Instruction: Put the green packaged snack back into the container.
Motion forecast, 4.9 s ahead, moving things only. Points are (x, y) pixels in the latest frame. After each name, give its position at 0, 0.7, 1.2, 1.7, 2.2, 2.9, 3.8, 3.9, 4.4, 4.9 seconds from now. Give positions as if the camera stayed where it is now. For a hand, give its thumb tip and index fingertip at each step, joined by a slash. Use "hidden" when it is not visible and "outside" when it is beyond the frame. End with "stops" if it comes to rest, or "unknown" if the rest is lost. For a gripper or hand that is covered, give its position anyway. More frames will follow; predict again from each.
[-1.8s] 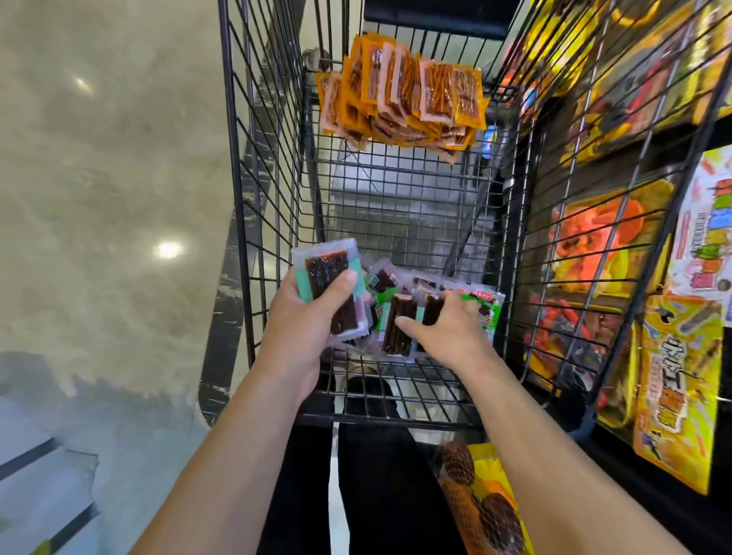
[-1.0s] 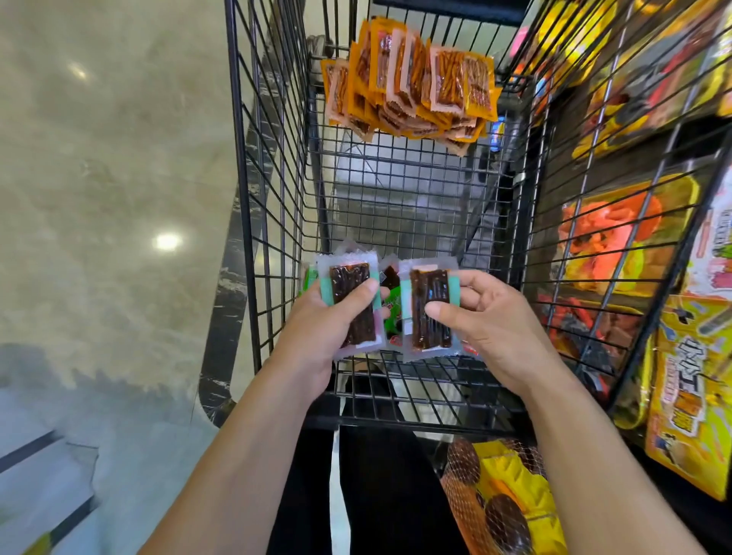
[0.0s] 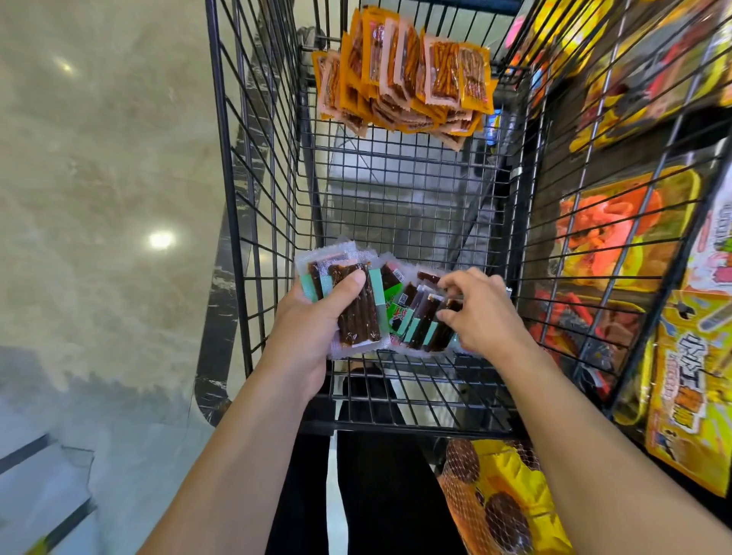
stack of green snack packets: (328, 280) (359, 299) (352, 291) (340, 282) (336, 280) (444, 244) hidden hidden hidden outside
green snack packet: (357, 307) (376, 315) hidden hidden hidden hidden hidden hidden hidden hidden
green snack packet: (440, 324) (441, 343) (387, 301) (361, 285) (358, 283) (540, 290) hidden hidden hidden outside
green snack packet: hidden hidden (441, 313) (429, 328) (407, 326) hidden hidden hidden hidden hidden
left hand: (362, 276)/(353, 268) (394, 286)/(384, 278) (399, 309)/(381, 287) (376, 284)/(350, 269) (373, 285)/(351, 269) (694, 383)/(500, 217) unknown
right hand: (436, 313)/(436, 286) (450, 324)/(451, 311) (441, 265)/(451, 248) (423, 327)/(429, 305) (405, 317)/(415, 307) unknown

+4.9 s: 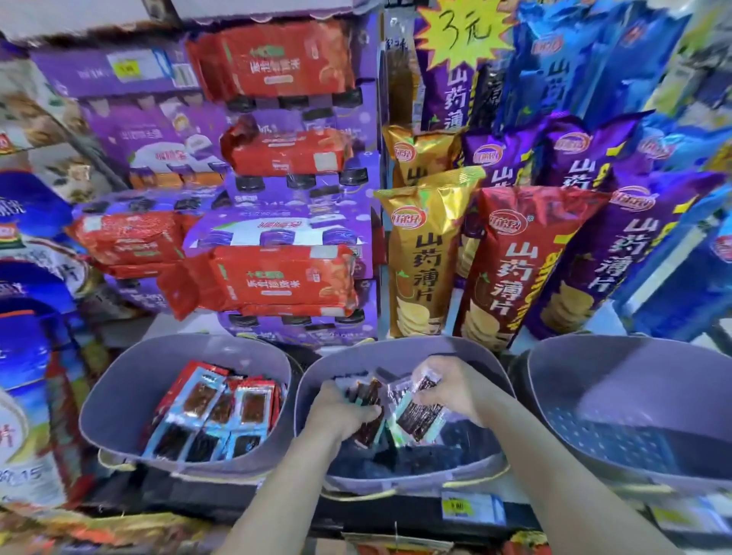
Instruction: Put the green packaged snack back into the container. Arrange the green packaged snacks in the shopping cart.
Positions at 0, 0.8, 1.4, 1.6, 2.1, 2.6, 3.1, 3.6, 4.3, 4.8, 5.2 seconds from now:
stack of green snack packets: (364, 406) (381, 431) (345, 457) hidden hidden hidden hidden hidden hidden hidden hidden
green snack packet: (368, 412) (387, 438) hidden hidden hidden hidden hidden hidden hidden hidden hidden
green snack packet: (416, 412) (429, 435) hidden hidden hidden hidden hidden hidden hidden hidden hidden
left hand: (378, 410)/(347, 392) (373, 424)/(346, 397) (247, 465)/(222, 434) outside/(69, 548) outside outside outside outside outside outside outside
right hand: (414, 398)/(415, 386) (421, 407)/(423, 396) (324, 400)/(333, 357) (232, 465)/(242, 403) outside outside outside outside outside outside outside

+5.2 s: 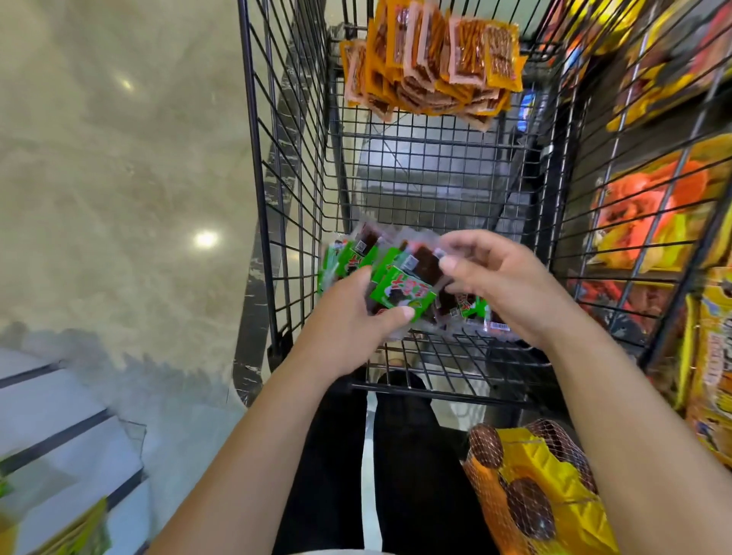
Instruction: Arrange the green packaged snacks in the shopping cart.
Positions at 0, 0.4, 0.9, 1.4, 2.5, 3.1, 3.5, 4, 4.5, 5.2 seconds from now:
green snack packet: (407, 278) (365, 247) (366, 248) (380, 257) (353, 239) (357, 220) (322, 52) hidden hidden outside
green snack packet: hidden (457, 286) (457, 308) (445, 242) (386, 274) (393, 269) (419, 272) hidden hidden outside
green snack packet: (490, 293) (490, 293) (490, 293) (490, 293) (503, 311) (488, 293) outside hidden hidden outside
left hand: (411, 310)/(403, 285) (377, 281)/(368, 259) (380, 278)/(367, 257) (408, 300)/(393, 261) (388, 270)/(367, 240) (397, 266)/(374, 236) unknown
right hand: (439, 265)/(436, 246) (436, 290)/(444, 238) (449, 311)/(455, 290) (450, 240)/(455, 220) (508, 300)/(496, 278) (507, 280)/(510, 266) outside unknown

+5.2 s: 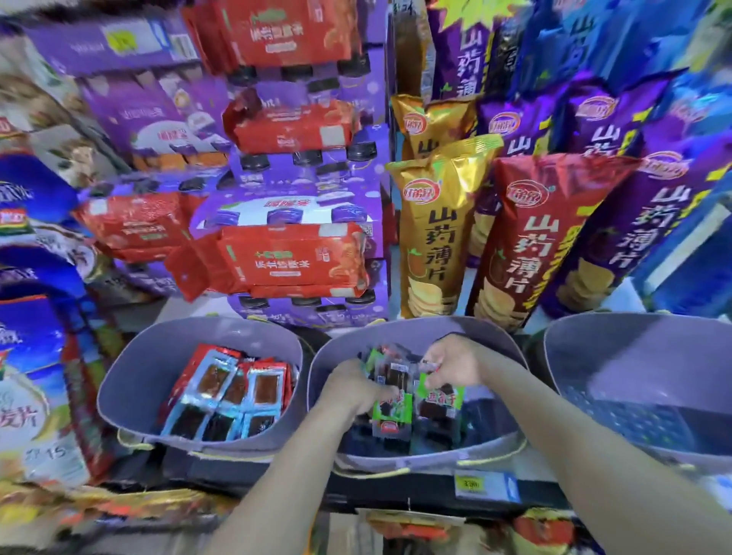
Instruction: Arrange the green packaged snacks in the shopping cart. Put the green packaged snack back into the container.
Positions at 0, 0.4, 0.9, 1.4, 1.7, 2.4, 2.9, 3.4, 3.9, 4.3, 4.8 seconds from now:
green snack packet: (387, 378) (387, 399) hidden hidden hidden hidden hidden hidden hidden hidden hidden
green snack packet: (438, 400) (443, 412) (409, 416) hidden hidden hidden hidden hidden hidden hidden hidden
left hand: (398, 393)/(382, 385) (397, 409)/(357, 379) (368, 375)/(346, 347) outside/(15, 553) outside outside outside outside outside outside outside
right hand: (431, 388)/(431, 380) (433, 385)/(420, 373) (409, 370)/(412, 355) (199, 491)/(205, 432) outside outside outside outside outside outside outside

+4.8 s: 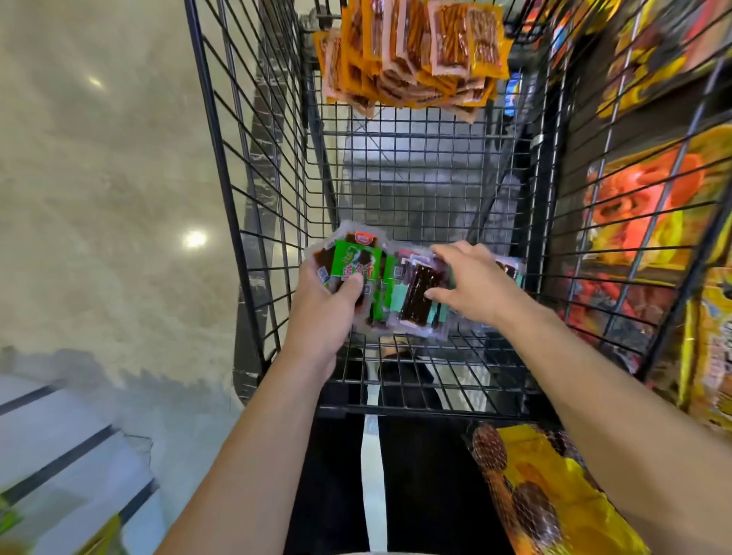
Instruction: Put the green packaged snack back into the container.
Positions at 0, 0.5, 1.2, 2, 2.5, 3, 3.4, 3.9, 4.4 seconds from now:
green snack packet: (352, 261) (352, 259) (354, 259) (345, 261) (335, 259) (333, 258) (302, 211) hidden hidden
green snack packet: (419, 294) (416, 304) (461, 296) (392, 265) (379, 262) (377, 262) (377, 218) hidden hidden
green snack packet: (503, 278) (503, 278) (503, 278) (503, 278) (489, 308) (487, 314) hidden hidden hidden
left hand: (357, 279)/(345, 248) (356, 276)/(351, 251) (359, 271)/(349, 244) (393, 280)/(381, 260) (384, 272)/(370, 253) (387, 270)/(368, 249) (392, 239)/(369, 209) unknown
right hand: (424, 293)/(433, 245) (419, 294)/(431, 258) (470, 288)/(476, 274) (468, 248)/(470, 221) (472, 294)/(467, 277) (474, 283)/(479, 284) (573, 215)/(582, 208) unknown

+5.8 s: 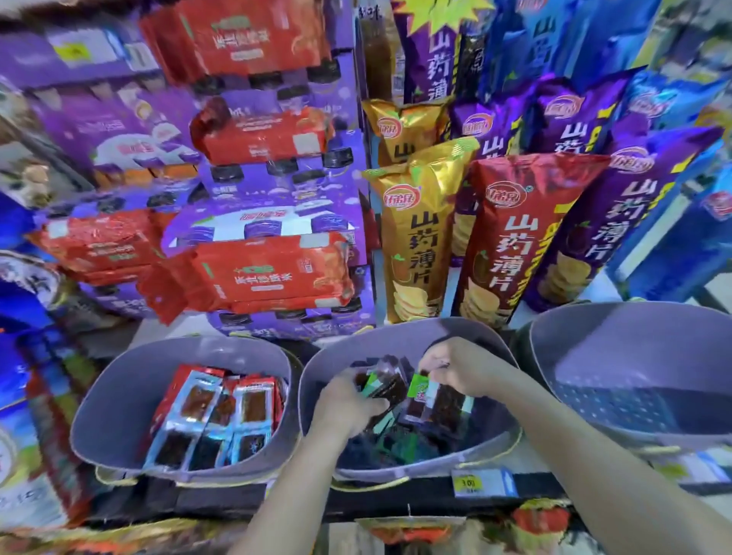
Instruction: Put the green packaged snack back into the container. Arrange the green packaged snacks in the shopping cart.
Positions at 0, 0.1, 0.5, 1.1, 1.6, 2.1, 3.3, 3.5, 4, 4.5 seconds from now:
green snack packet: (372, 389) (373, 400) (384, 402) hidden hidden hidden hidden hidden hidden hidden
green snack packet: (387, 391) (388, 402) (403, 424) hidden hidden hidden hidden hidden hidden hidden
left hand: (388, 403)/(368, 376) (385, 404)/(368, 375) (382, 398)/(352, 357) (277, 452)/(246, 418) outside outside outside outside outside outside
right hand: (436, 370)/(436, 376) (436, 372)/(428, 383) (439, 376)/(431, 381) (351, 408)/(364, 356) outside outside outside outside outside outside

